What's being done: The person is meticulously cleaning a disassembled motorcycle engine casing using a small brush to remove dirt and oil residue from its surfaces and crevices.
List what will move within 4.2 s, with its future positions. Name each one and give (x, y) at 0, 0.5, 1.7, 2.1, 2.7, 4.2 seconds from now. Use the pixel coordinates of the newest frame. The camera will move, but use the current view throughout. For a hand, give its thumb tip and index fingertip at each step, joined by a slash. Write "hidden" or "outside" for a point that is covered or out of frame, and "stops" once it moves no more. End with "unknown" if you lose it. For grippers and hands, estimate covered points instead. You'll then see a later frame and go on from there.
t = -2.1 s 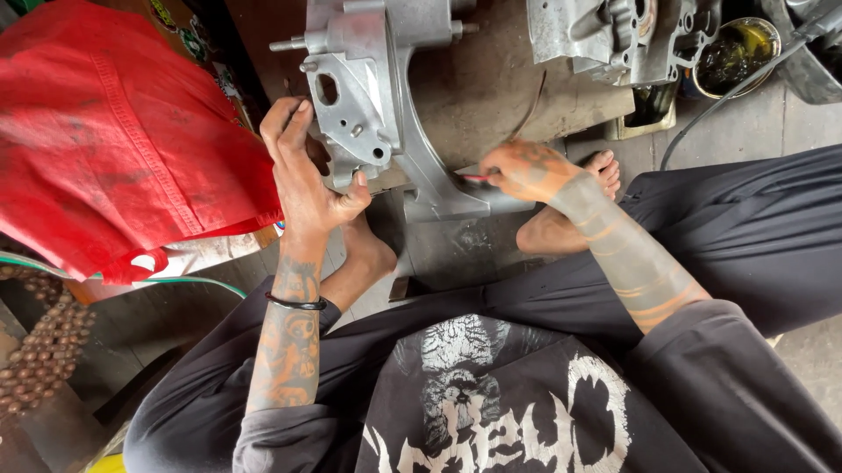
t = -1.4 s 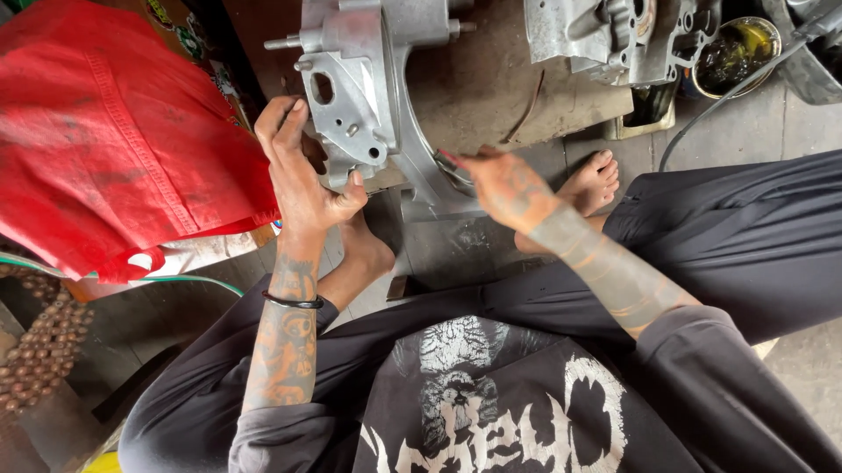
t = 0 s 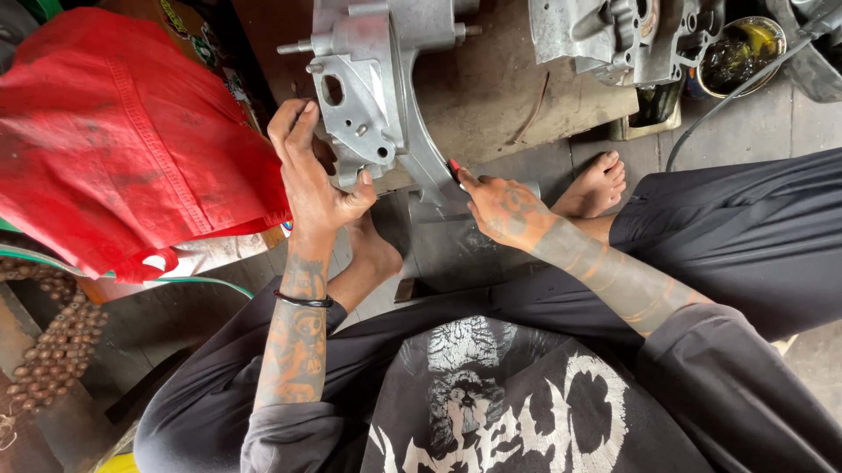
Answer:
small red-handled brush: (457, 171) (463, 175) (500, 182) (501, 178) (491, 181) (440, 200)
right hand: (475, 201)/(467, 173) (487, 193)/(470, 170) (522, 184)/(521, 183) (533, 181)/(523, 174) (530, 189)/(521, 187) (465, 182)/(439, 181)

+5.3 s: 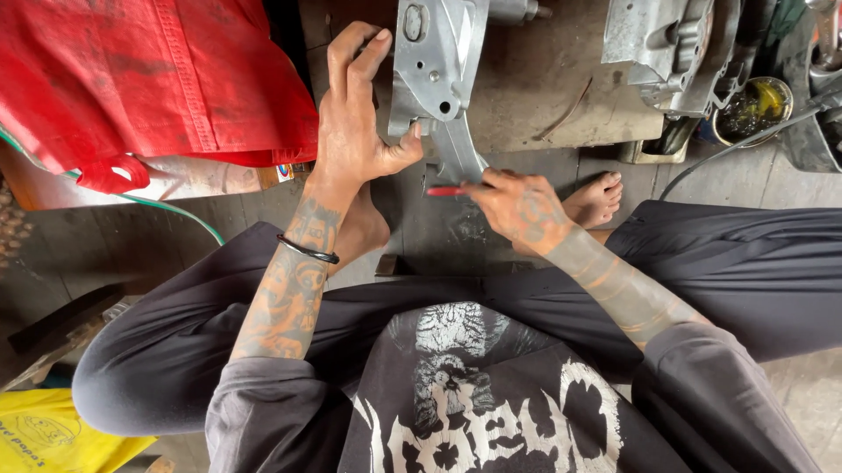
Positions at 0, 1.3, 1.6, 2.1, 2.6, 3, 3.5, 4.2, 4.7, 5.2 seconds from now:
small red-handled brush: (451, 191) (480, 136) (496, 120) (462, 159) (455, 156) (461, 136) (508, 82) (488, 109) (477, 117) (489, 95)
left hand: (430, 121)/(383, 33) (425, 132)/(393, 37) (427, 131)/(399, 40) stops
right hand: (490, 188)/(468, 173) (498, 147)/(492, 144) (507, 132)/(508, 129) (475, 150)/(485, 149) (470, 148)/(478, 146) (473, 135)/(485, 131) (512, 97)/(520, 91) (489, 113)/(495, 110) (487, 113)/(487, 120) (502, 99)/(501, 98)

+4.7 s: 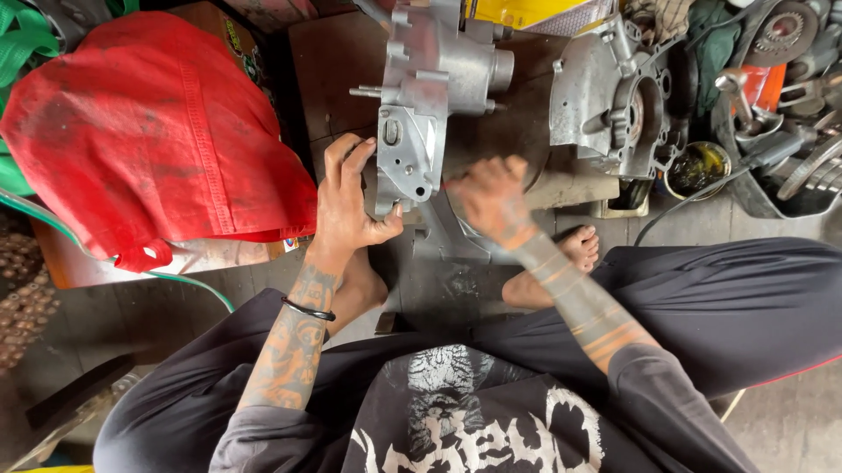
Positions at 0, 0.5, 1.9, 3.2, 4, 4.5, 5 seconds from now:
small red-handled brush: (450, 185) (460, 166) (447, 154) (446, 149) (460, 186) (470, 203) (461, 198)
left hand: (407, 208)/(376, 139) (408, 205)/(376, 138) (409, 205)/(373, 136) (411, 202)/(371, 130) (402, 206)/(358, 135) stops
right hand: (459, 182)/(460, 187) (470, 169)/(471, 168) (468, 183)/(453, 161) (460, 174)/(454, 157) (480, 194)/(461, 193) (492, 194)/(482, 203) (477, 201)/(463, 200)

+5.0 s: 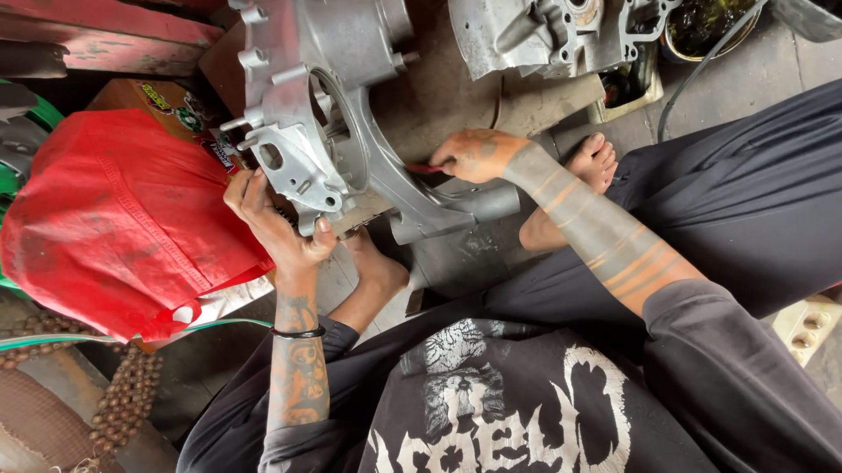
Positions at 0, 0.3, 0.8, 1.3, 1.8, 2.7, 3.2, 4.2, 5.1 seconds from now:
small red-handled brush: (425, 168) (453, 181) (441, 182) (434, 175) (455, 183) (453, 182) (441, 178) (434, 169) (463, 194)
right hand: (441, 166)/(431, 168) (464, 164)/(460, 166) (465, 175)/(454, 182) (458, 168)/(447, 174) (470, 163)/(464, 175) (478, 168)/(465, 185) (462, 162)/(449, 178) (456, 159)/(447, 170) (483, 170)/(474, 186)

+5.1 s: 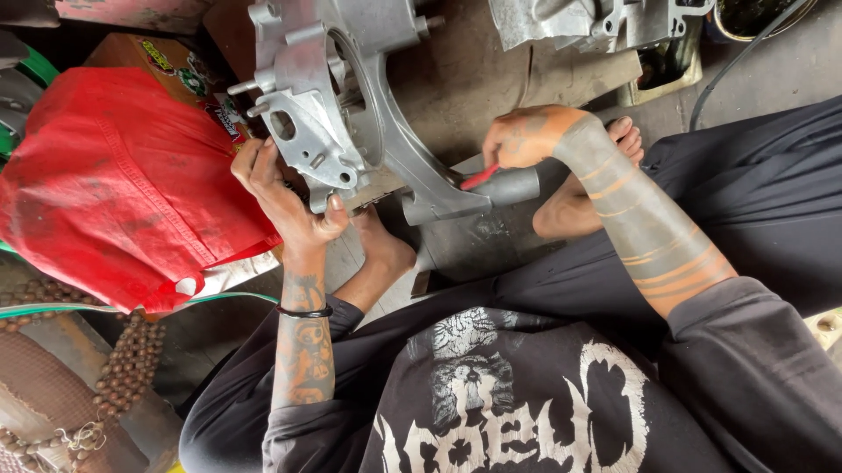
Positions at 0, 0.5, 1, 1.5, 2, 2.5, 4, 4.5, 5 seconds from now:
small red-handled brush: (479, 177) (475, 177) (486, 180) (507, 171) (494, 196) (522, 156) (452, 106) (418, 150) (441, 116)
left hand: (349, 196)/(276, 139) (349, 194)/(274, 135) (345, 193)/(272, 135) (335, 189)/(271, 138) (338, 182)/(268, 135) (339, 177)/(275, 141) (437, 218)/(414, 191) (434, 222)/(412, 190) (434, 225)/(410, 191)
right hand: (503, 153)/(491, 170) (497, 159)/(497, 172) (512, 163)/(515, 177) (526, 163)/(538, 177) (522, 178)/(511, 177) (534, 155)/(534, 153) (443, 120)/(446, 110) (425, 143)/(430, 145) (438, 125)/(439, 122)

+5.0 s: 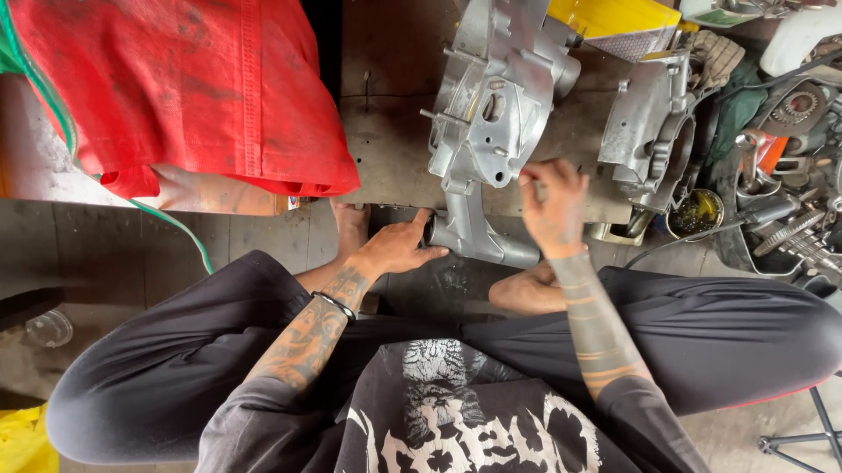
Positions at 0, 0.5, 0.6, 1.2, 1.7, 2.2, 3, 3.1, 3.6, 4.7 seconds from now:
small red-handled brush: (525, 173) (586, 171) (613, 140) (450, 95) (441, 120) (450, 103) (465, 96) (488, 99) (546, 111) (536, 59)
left hand: (444, 252)/(423, 212) (430, 213)/(402, 183) (430, 185)/(394, 138) (450, 160)/(425, 102) (448, 169)/(437, 112) (441, 169)/(424, 111) (447, 163)/(424, 112) (452, 165)/(423, 110) (467, 174)/(427, 154) (462, 164)/(419, 187)
right hand: (518, 178)/(519, 176) (596, 181)/(597, 169) (624, 153)/(637, 136) (487, 105)/(492, 100) (429, 135)/(431, 121) (429, 109)/(450, 107) (457, 115)/(460, 109) (479, 118)/(479, 109) (566, 127)/(549, 125) (587, 53)/(574, 45)

